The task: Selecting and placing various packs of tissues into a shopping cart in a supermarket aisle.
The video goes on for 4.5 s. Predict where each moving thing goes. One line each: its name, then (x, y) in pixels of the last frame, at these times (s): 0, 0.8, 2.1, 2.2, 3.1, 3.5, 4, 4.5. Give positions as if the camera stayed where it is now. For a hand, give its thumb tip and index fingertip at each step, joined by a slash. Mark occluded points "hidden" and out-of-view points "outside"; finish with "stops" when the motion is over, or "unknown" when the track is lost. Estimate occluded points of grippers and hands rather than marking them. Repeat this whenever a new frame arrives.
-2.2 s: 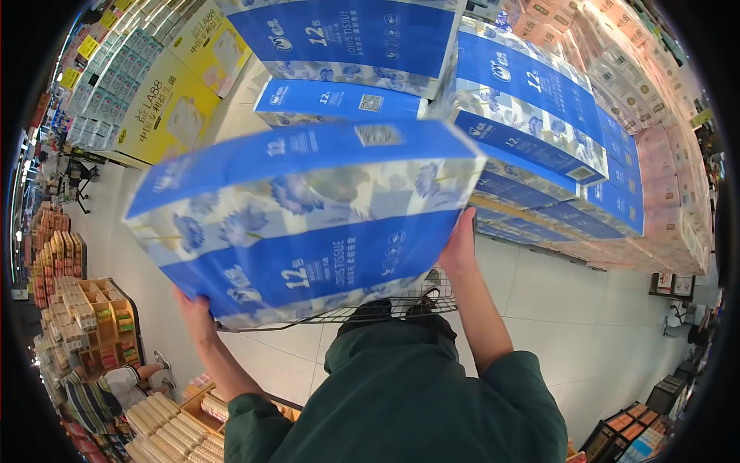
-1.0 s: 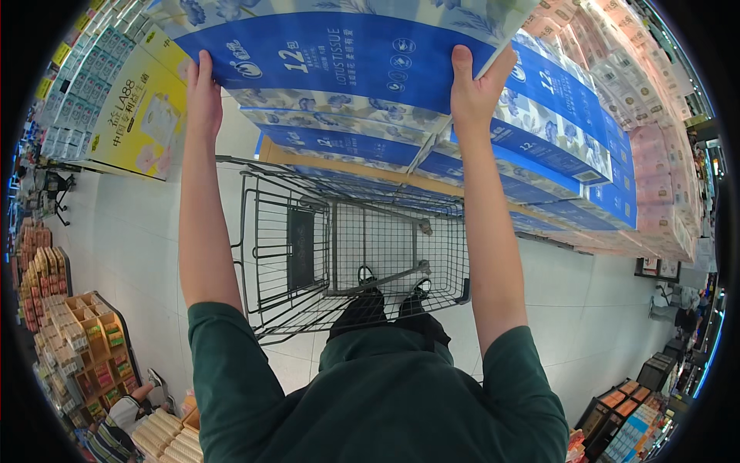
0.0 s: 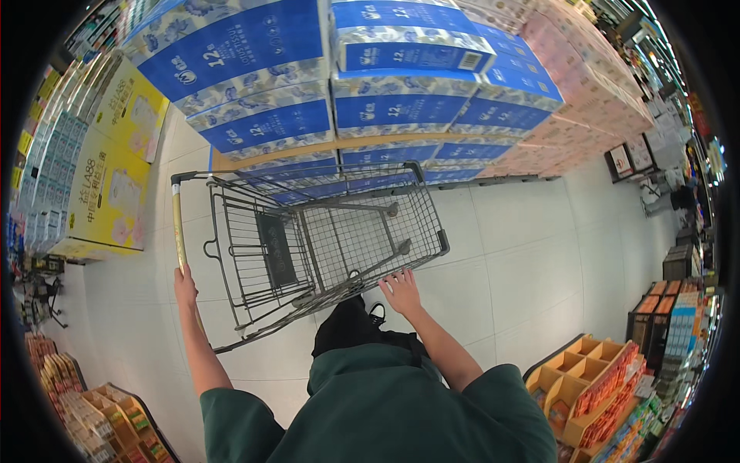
metal shopping cart: (324, 243) (371, 302) (499, 293) (512, 287) (599, 251) (615, 232) (624, 209) (625, 187)
left hand: (185, 263)/(189, 274) (257, 292)/(251, 289) (452, 330)/(440, 326) (469, 328)/(458, 324) (589, 254)/(577, 248) (613, 246)/(603, 242) (632, 225)/(625, 222) (641, 213)/(637, 209)
right hand: (380, 286)/(385, 279) (262, 362)/(279, 339) (453, 384)/(461, 371) (473, 379)/(481, 364) (592, 312)/(592, 322) (616, 294)/(616, 299) (635, 265)/(636, 265) (647, 235)/(648, 235)

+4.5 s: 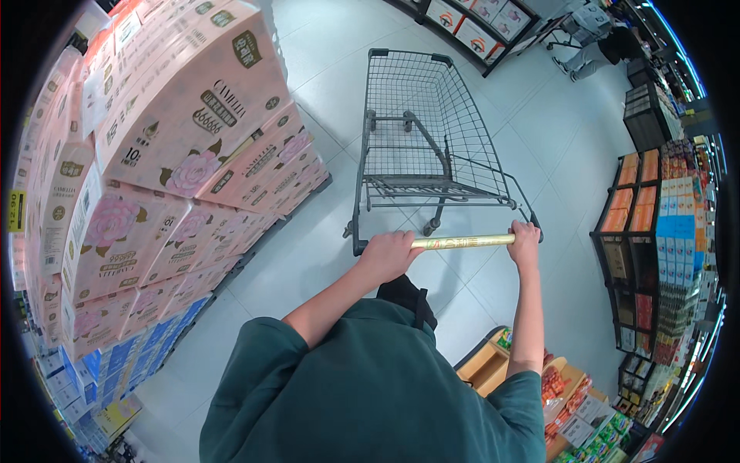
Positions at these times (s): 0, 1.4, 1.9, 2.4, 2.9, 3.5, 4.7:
metal shopping cart: (422, 141) outside outside outside outside (289, 2) outside
orange tissue pack: hidden (194, 6) (194, 6) (194, 6) (194, 6) (194, 6) outside
left hand: (420, 252)/(405, 245) (377, 15)/(368, 23) (308, 2)/(309, 13) (276, 5)/(278, 13) (298, 6)/(297, 12) (305, 23)/(308, 26) outside/(208, 1)
right hand: (513, 230)/(514, 232) (428, 7)/(428, 5) outside outside outside/(330, 1) (343, 10)/(337, 17) outside

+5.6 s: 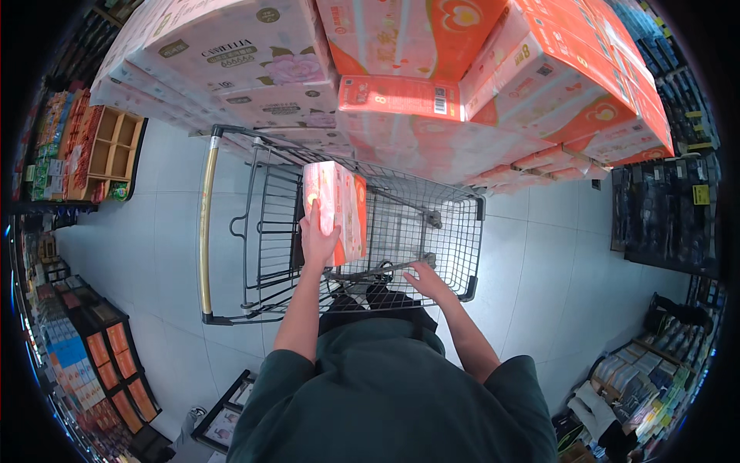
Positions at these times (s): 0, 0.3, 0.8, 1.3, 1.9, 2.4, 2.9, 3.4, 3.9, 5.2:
orange tissue pack: (335, 212) (325, 223) (311, 233) stops
orange tissue pack: (543, 83) (543, 83) (543, 83) (538, 81) (537, 116) (383, 247) (350, 238) stops
pink Camellia tissue pack: (231, 49) (231, 49) (231, 49) (231, 49) (231, 49) (231, 49) (231, 49) (231, 49) (232, 55) (178, 156)
left hand: (337, 231)/(312, 202) (329, 242)/(311, 217) (392, 172)/(393, 155) (500, 96)/(470, 54) (487, 161)/(454, 101) (369, 250)/(344, 226) (356, 238)/(326, 229) (283, 204)/(263, 193) (190, 75)/(177, 74) (150, 196)/(130, 165)
right hand: (403, 276)/(408, 264) (407, 290)/(411, 282) (534, 182)/(538, 174) (565, 129)/(572, 124) (572, 165)/(584, 154) (416, 254)/(423, 246) (359, 278)/(368, 252) (377, 207)/(384, 188) (300, 47)/(331, 24) (318, 124)/(360, 86)

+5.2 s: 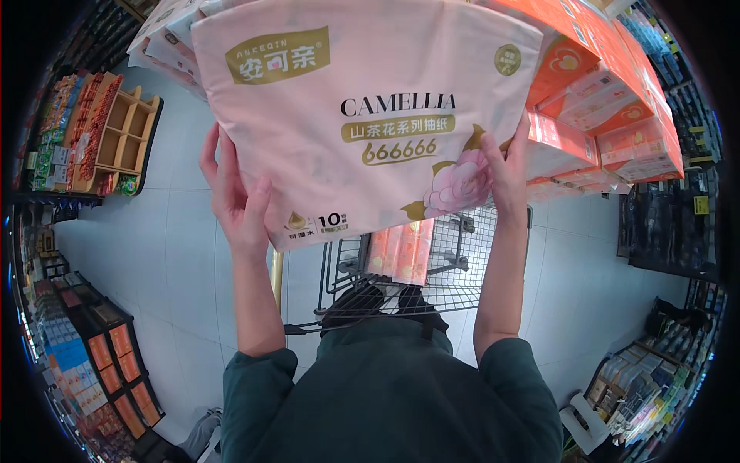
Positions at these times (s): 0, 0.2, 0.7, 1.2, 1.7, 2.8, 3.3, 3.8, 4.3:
metal shopping cart: (393, 272) (393, 272) (393, 272) (393, 272) (393, 272) (393, 272) (439, 254) (430, 266) (494, 285)
pink Camellia tissue pack: (370, 122) (404, 190) (457, 224) (507, 264) (471, 251) (454, 232) (464, 236) stops
left hand: (262, 169)/(228, 123) (302, 201)/(268, 165) (377, 253)/(358, 220) (418, 271)/(428, 252) (424, 236)/(398, 219) (430, 234)/(411, 207) (271, 208)/(267, 198) (317, 214)/(313, 206) (390, 261)/(384, 242)
right hand: (486, 130)/(507, 103) (471, 196)/(489, 162) (550, 217)/(529, 197) (574, 235)/(560, 223) (511, 228)/(503, 224) (435, 258)/(441, 246) (410, 273)/(426, 256) (292, 302)/(309, 273) (372, 313)/(381, 310)

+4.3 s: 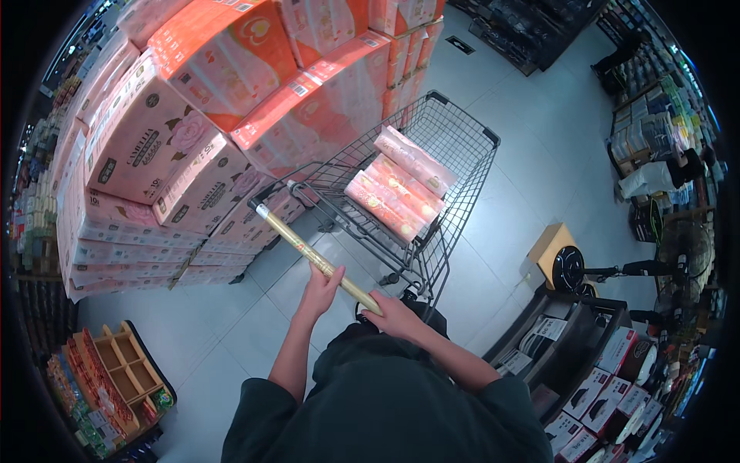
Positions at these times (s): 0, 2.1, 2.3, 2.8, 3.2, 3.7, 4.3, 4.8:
metal shopping cart: (393, 197) (507, 54) (495, 39) (464, 15) outside outside outside outside
left hand: (337, 264)/(324, 256) (538, 100)/(528, 100) (532, 82)/(520, 82) (503, 44)/(494, 45) (475, 19)/(468, 23) (427, 2)/(425, 10) outside outside
right hand: (364, 312)/(370, 303) (560, 94)/(557, 92) (549, 75)/(546, 74) (519, 43)/(516, 41) (489, 19)/(486, 18) (454, 4)/(451, 2) outside outside

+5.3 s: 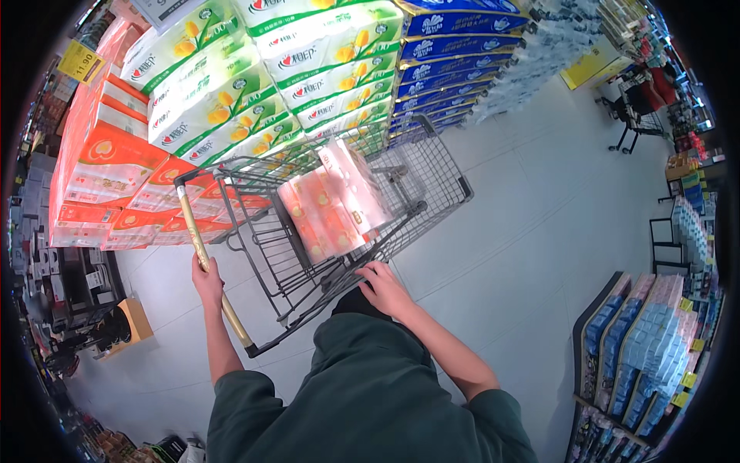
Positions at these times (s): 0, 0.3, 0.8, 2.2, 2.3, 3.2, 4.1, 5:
metal shopping cart: (335, 220) (336, 197) (374, 194) (374, 194) (374, 194) (374, 194) (363, 184) (349, 174)
green and white tulip tissue pack: (330, 46) (330, 46) (330, 46) (357, 108) (362, 121) (380, 188) (378, 154) (378, 140)
green and white tulip tissue pack: (338, 81) (338, 81) (338, 81) (338, 81) (338, 81) (338, 81) (338, 81) (323, 59)
left hand: (211, 258)/(200, 252) (214, 262)/(200, 254) (246, 60)/(233, 62) (254, 145)/(246, 140) (262, 160)/(247, 158) (377, 189)/(328, 185) (369, 159)/(336, 144) (277, 75)/(255, 81)
right hand: (362, 286)/(359, 273) (394, 231)/(392, 221) outside (433, 61)/(422, 42) (434, 75)/(423, 53) (412, 160)/(411, 151) (428, 199)/(424, 195) (382, 54)/(396, 27)

